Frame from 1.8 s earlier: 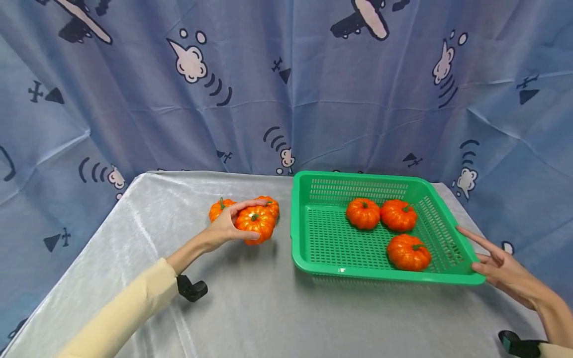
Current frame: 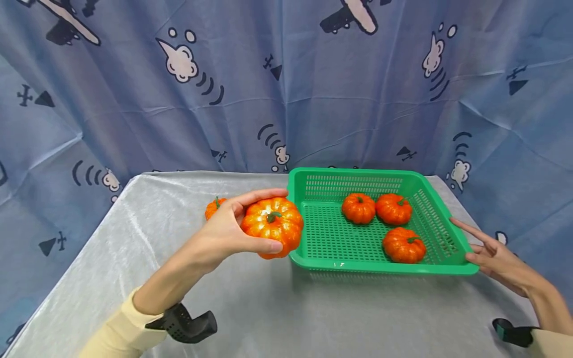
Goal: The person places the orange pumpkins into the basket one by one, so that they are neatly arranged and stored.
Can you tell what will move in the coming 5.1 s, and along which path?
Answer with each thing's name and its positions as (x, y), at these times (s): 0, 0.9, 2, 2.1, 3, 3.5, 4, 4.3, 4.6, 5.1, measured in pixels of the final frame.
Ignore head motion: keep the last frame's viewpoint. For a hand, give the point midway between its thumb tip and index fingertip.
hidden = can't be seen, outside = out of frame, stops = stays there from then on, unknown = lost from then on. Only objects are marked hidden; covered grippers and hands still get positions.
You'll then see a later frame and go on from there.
small orange pumpkin: (272, 227) (356, 195) (366, 238) (365, 239) (366, 248) stops
left hand: (295, 218) (378, 186) (389, 236) (388, 239) (392, 225) (314, 236) (228, 224) (201, 217) (206, 208) (231, 209)

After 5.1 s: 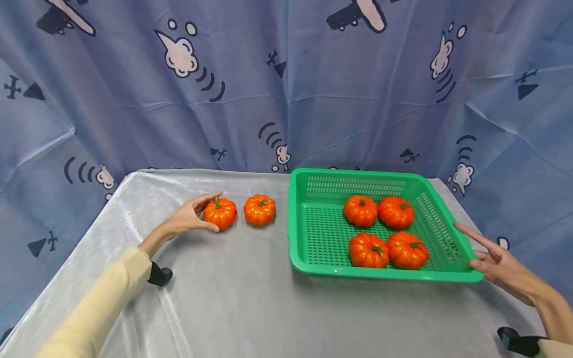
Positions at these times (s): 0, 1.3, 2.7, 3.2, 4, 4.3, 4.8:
small orange pumpkin: (220, 214) (201, 182) (285, 174) (309, 176) (334, 194) (329, 204) (325, 209)
left hand: (231, 210) (221, 172) (304, 163) (328, 169) (351, 196) (346, 205) (341, 209)

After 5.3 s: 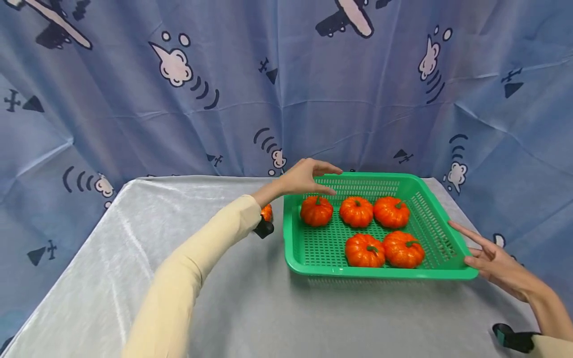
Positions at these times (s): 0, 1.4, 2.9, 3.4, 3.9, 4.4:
small orange pumpkin: (262, 213) (262, 213) (262, 213) (264, 213) (261, 197) (257, 182)
left hand: (347, 186) (244, 276) (258, 196) (282, 206) (281, 193) (280, 174)

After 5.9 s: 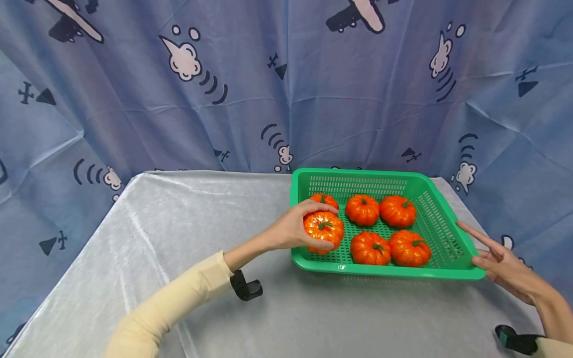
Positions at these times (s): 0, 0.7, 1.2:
small orange pumpkin: (322, 232) (326, 245) (325, 250)
left hand: (345, 230) (346, 247) (345, 253)

